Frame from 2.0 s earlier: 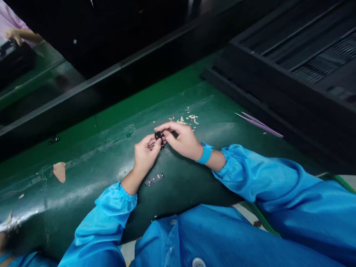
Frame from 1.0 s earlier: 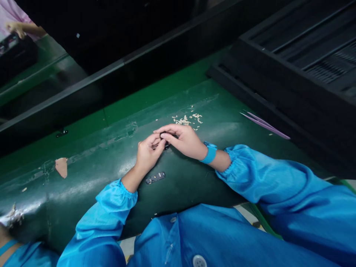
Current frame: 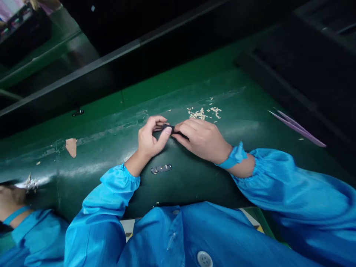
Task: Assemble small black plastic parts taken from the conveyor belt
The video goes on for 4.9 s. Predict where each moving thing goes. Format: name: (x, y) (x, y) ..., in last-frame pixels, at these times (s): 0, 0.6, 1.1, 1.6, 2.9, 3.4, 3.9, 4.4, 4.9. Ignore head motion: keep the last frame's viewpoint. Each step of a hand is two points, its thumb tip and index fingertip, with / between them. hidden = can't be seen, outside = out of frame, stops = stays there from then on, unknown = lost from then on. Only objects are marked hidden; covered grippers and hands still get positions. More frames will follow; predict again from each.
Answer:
small black plastic part: (168, 128) (160, 173) stops
small black plastic part: (78, 113) (78, 113) (90, 113) (161, 116) (174, 129) stops
left hand: (167, 125)/(163, 120) (114, 107)/(114, 104) (91, 118)/(89, 110) (158, 113)/(154, 107) (179, 133)/(181, 134) (178, 133)/(179, 133) (178, 132)/(180, 129) (180, 129)/(178, 124) (181, 131)/(183, 128)
right hand: (174, 136)/(173, 137) (162, 179)/(155, 168) (162, 172)/(159, 169) (173, 131)/(171, 119) (175, 129)/(165, 125) (179, 127)/(168, 122) (175, 128)/(167, 123) (187, 117)/(179, 118) (177, 130)/(168, 124)

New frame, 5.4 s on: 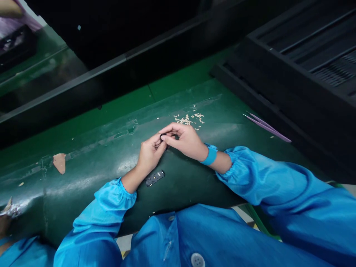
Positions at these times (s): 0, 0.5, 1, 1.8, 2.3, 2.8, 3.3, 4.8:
small black plastic part: (163, 137) (148, 134) (154, 141) (152, 183) (157, 179) stops
small black plastic part: hidden hidden hidden (113, 106) (161, 133) (164, 134) stops
left hand: (169, 141)/(171, 138) (156, 132)/(152, 133) (135, 117)/(141, 118) (117, 107)/(114, 104) (167, 133)/(166, 128) (166, 137)/(169, 139) (167, 137)/(169, 138) (170, 136)/(172, 136)
right hand: (163, 137)/(159, 134) (167, 136)/(157, 130) (161, 141)/(158, 141) (158, 187)/(158, 185) (173, 128)/(168, 122) (165, 132)/(157, 128) (165, 133)/(157, 129) (165, 133)/(162, 130)

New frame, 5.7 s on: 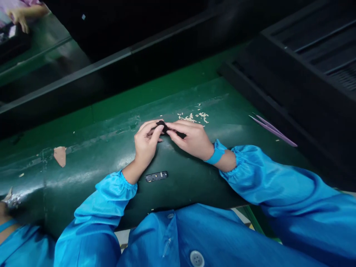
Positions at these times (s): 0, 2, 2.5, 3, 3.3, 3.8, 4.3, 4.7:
small black plastic part: (162, 127) (156, 174) stops
small black plastic part: hidden hidden (109, 107) (159, 118) (165, 120) (170, 129) stops
left hand: (163, 127)/(164, 124) (56, 121)/(60, 122) (108, 104)/(105, 100) (159, 119)/(154, 120) (166, 125)/(161, 118) (171, 132)/(175, 130) (170, 133)/(172, 135) (170, 134)/(173, 133)

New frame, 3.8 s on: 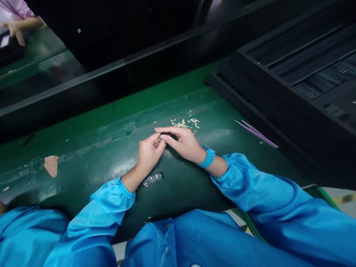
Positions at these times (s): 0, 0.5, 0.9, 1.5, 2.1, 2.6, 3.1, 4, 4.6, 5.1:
small black plastic part: (165, 135) (164, 136) (166, 135) (163, 134) (163, 134) (160, 130) (153, 166) (153, 183) (153, 179) (153, 179)
small black plastic part: (28, 139) (28, 139) (28, 139) (28, 139) (28, 139) (28, 139) (28, 139) (66, 126) (143, 117) (172, 128)
left hand: (166, 139)/(169, 136) (165, 140)/(167, 141) (165, 140)/(167, 139) (169, 138)/(169, 134) (167, 139)/(170, 136) (163, 132)/(157, 126) (129, 115)/(142, 122) (68, 133)/(65, 126) (151, 124)/(144, 117) (167, 134)/(164, 133)
right hand: (162, 136)/(155, 131) (165, 135)/(155, 131) (167, 137)/(157, 132) (167, 136)/(159, 131) (162, 135)/(160, 132) (167, 134)/(164, 128) (157, 169)/(157, 169) (153, 183)/(149, 175) (162, 139)/(161, 130) (166, 130)/(164, 129)

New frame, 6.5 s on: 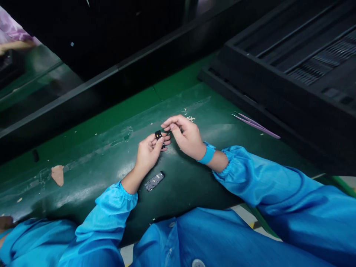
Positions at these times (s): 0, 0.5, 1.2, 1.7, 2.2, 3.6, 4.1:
small black plastic part: (159, 136) (160, 136) (160, 136) (160, 136) (161, 135) (159, 134) (149, 160)
left hand: (167, 138)/(166, 134) (167, 140)/(167, 143) (165, 140)/(167, 141) (167, 138)/(166, 135) (167, 140)/(167, 141) (163, 136)/(160, 132) (121, 123)/(131, 124)
right hand: (169, 126)/(163, 125) (162, 137)/(154, 134) (162, 137)/(156, 134) (174, 124)/(167, 125) (162, 137)/(159, 134) (162, 137)/(161, 129) (157, 164)/(155, 163)

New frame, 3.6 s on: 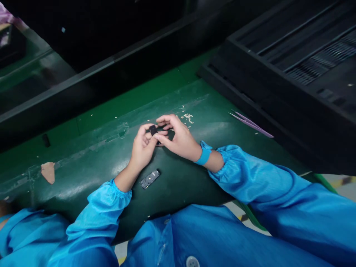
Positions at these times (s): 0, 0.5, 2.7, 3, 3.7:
small black plastic part: (156, 131) (147, 156) hidden (154, 177) (154, 177)
small black plastic part: (46, 140) (46, 140) hidden hidden (154, 134)
left hand: (161, 133)/(157, 128) (117, 118)/(127, 119) unknown
right hand: (160, 134)/(159, 125) (153, 161)/(151, 161) unknown

